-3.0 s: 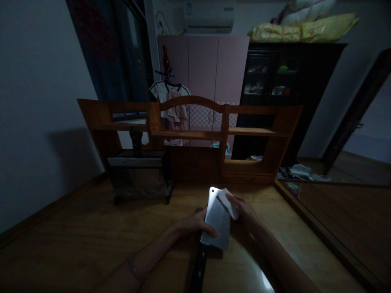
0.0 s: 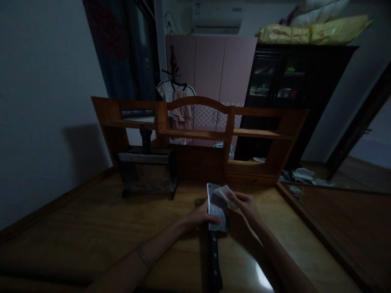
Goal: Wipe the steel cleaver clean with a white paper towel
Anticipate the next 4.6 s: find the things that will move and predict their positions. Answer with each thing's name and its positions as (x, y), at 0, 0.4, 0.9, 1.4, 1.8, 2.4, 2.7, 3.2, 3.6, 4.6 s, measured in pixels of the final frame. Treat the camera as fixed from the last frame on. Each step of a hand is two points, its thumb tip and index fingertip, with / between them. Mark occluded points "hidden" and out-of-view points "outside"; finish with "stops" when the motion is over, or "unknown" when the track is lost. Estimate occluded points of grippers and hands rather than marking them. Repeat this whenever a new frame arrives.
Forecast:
white paper towel: (225, 196) (234, 199) (218, 198) (214, 201) (216, 200) (216, 199) (216, 198) (217, 198) (222, 198) (222, 197)
right hand: (230, 195)/(227, 196) (241, 194)/(239, 194) (228, 208)/(219, 194) (221, 215)/(216, 195) (221, 213)/(220, 192) (223, 212)/(218, 191) (223, 211)/(218, 191) (224, 211)/(218, 191) (230, 207)/(222, 191) (231, 208)/(222, 191)

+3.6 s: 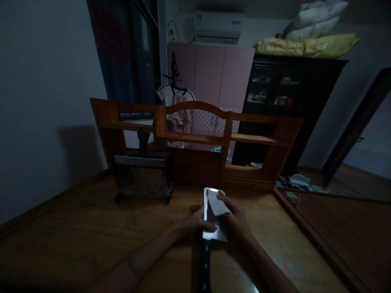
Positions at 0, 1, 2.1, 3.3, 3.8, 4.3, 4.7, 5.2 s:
right hand: (226, 213)/(218, 196) (227, 214)/(219, 196) (229, 213)/(221, 196) (223, 214)/(219, 196) (222, 215)/(216, 197) (223, 218)/(218, 195) (218, 216)/(214, 195) (216, 222)/(213, 197)

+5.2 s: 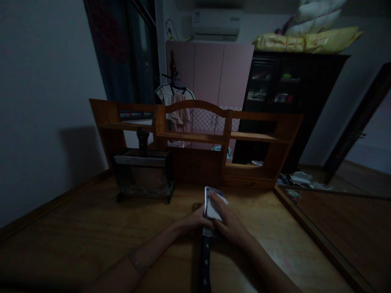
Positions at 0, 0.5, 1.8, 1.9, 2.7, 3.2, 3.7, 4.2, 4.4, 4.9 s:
right hand: (216, 220)/(213, 196) (216, 214)/(215, 193) (215, 214)/(214, 193) (215, 214)/(214, 194) (213, 216)/(208, 197) (215, 215)/(211, 195) (217, 212)/(212, 194) stops

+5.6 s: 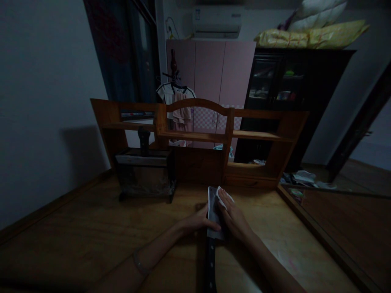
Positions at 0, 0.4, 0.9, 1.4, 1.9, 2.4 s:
white paper towel: (224, 198) (218, 199) (217, 197) (218, 197) (220, 198) (212, 202)
right hand: (221, 205)/(218, 191) (216, 210)/(214, 192) (219, 208)/(214, 192) (221, 207)/(215, 192) (223, 204)/(215, 192) (214, 212)/(205, 201)

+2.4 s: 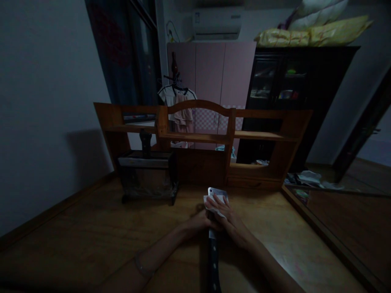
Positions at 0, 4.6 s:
white paper towel: (214, 204) (240, 201)
right hand: (217, 215)/(207, 203) (246, 198)/(240, 193)

